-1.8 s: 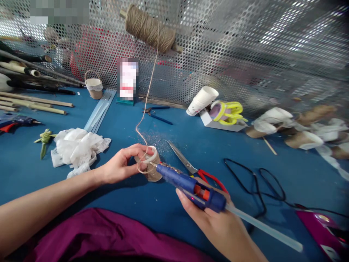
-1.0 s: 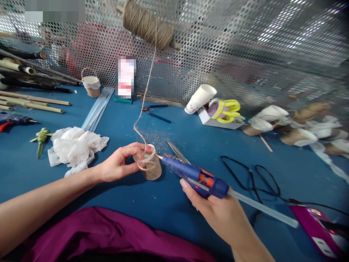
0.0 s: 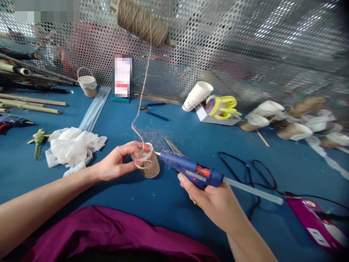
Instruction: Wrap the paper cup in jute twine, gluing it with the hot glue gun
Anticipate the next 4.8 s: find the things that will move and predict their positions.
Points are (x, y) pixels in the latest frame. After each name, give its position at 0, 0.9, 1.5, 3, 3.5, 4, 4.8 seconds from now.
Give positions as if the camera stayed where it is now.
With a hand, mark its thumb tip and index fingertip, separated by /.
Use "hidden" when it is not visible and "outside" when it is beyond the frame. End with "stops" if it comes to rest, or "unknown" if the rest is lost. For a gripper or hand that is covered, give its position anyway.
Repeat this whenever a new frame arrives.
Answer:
blue hot glue gun: (194, 171) (194, 170) (195, 173) (194, 168) (194, 168) (199, 137) (189, 137)
right hand: (181, 176)/(179, 186) (181, 175)/(183, 188) (182, 179)/(184, 194) (181, 175)/(190, 193) (181, 174)/(186, 187) (190, 134)/(193, 143) (146, 158)/(144, 156)

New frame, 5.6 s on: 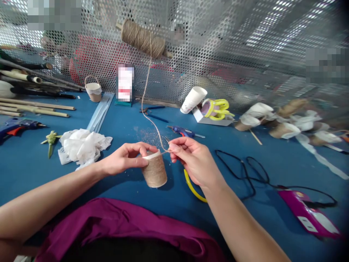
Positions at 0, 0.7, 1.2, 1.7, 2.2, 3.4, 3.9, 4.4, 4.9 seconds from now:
twine-wrapped paper cup: (154, 170) (156, 176) (155, 177) (154, 183) (152, 178) (149, 176) (149, 177) (148, 178) (155, 169)
jute twine strand: (147, 119) (151, 116) (151, 115) (149, 114) (148, 117) (150, 117) (151, 117) (147, 116) (143, 110)
left hand: (149, 162)/(145, 162) (147, 166)/(147, 167) (147, 165)/(148, 167) (144, 165)/(146, 165) (149, 177)/(149, 171) (151, 172)/(146, 171) (151, 167)/(146, 169) (150, 170)/(146, 172) (152, 164)/(148, 167)
right hand: (169, 144)/(171, 144) (165, 151)/(167, 150) (163, 153)/(162, 152) (164, 157)/(165, 164) (159, 160)/(162, 168) (159, 163)/(165, 168) (157, 163)/(162, 169) (158, 151)/(160, 154) (184, 130)/(184, 131)

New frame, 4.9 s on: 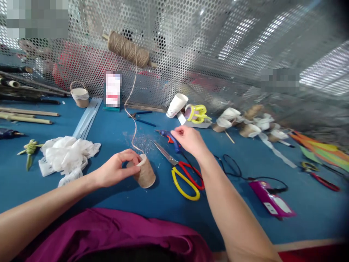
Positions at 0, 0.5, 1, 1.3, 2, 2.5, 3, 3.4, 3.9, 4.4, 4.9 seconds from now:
twine-wrapped paper cup: (143, 172) (143, 173) (143, 166) stops
blue hot glue gun: (171, 138) (175, 133) (180, 161) (173, 166) (171, 170) (170, 169) (170, 170) (173, 165) (173, 166) (173, 165) (172, 169)
jute twine strand: (131, 116) (130, 119) (129, 122) (129, 122) (130, 122) stops
left hand: (141, 167)/(137, 171) (140, 170)/(134, 174) (137, 163)/(133, 167) stops
right hand: (169, 133)/(170, 135) (175, 142)/(178, 136) (170, 171)/(173, 180) (166, 173)/(166, 179) (165, 176)/(164, 175) (165, 177)/(165, 177) (165, 176)/(164, 176) (166, 172)/(174, 184) (166, 172)/(172, 183) (166, 173)/(171, 183) (166, 174)/(166, 177)

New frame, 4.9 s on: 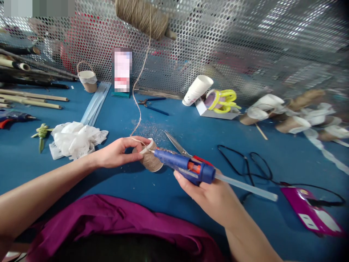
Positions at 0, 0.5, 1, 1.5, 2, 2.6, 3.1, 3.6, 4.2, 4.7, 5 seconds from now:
blue hot glue gun: (186, 166) (182, 169) (189, 164) (191, 159) (192, 160) (190, 163) (186, 167) (191, 156) stops
right hand: (178, 171)/(177, 173) (175, 174)/(175, 176) (178, 170)/(180, 176) (181, 167)/(192, 186) (181, 168)/(190, 184) (180, 170)/(189, 186) (178, 172)/(180, 182) (181, 164)/(193, 183) (182, 165)/(196, 185) (183, 166)/(191, 184) (182, 167)/(191, 185)

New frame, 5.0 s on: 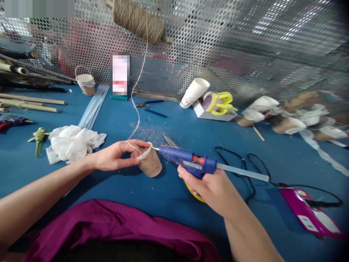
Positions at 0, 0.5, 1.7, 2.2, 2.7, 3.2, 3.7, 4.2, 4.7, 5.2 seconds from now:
twine-wrapped paper cup: (149, 161) (149, 161) (149, 161) (148, 161) (149, 161) (149, 161) (148, 163) (147, 161) (148, 163) (151, 172)
blue hot glue gun: (189, 160) (186, 168) (188, 159) (183, 170) (188, 162) (187, 157) (199, 132) (188, 136) stops
jute twine strand: (138, 114) (138, 115) (138, 113) (138, 114) (138, 114) (137, 114) (136, 111) (135, 111) (142, 106) (151, 109)
right hand: (180, 170)/(189, 188) (177, 177)/(183, 191) (179, 166)/(192, 186) (175, 176)/(179, 188) (179, 171)/(191, 190) (178, 165)/(189, 183) (190, 136)/(190, 142) (166, 138)/(169, 137) (157, 138)/(158, 141) (163, 144)/(164, 147)

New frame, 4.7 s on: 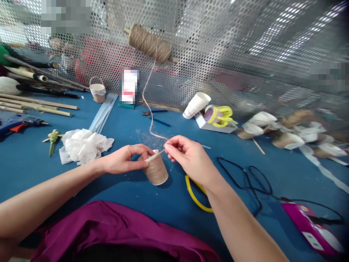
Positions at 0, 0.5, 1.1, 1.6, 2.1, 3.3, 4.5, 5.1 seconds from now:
twine-wrapped paper cup: (155, 169) (159, 177) (160, 181) (162, 184) (161, 184) (150, 179) (153, 169) (151, 168)
blue hot glue gun: (194, 145) (194, 145) (194, 145) (194, 145) (194, 145) (194, 145) (191, 145) (205, 159)
jute twine strand: (152, 116) (160, 119) (161, 119) (164, 120) (167, 121) (161, 121) (150, 118) (150, 118)
left hand: (149, 165)/(145, 168) (150, 171)/(146, 173) (150, 173)/(146, 177) (150, 175)/(145, 178) (147, 169)/(147, 172) (152, 174)/(148, 175) (150, 164)/(147, 166) (147, 163)/(142, 163)
right hand: (164, 146)/(164, 148) (169, 152)/(170, 155) (167, 157)/(168, 160) (168, 159)/(169, 162) (173, 159)/(178, 163) (161, 166)/(164, 169) (192, 151)/(196, 151) (190, 164)/(188, 165)

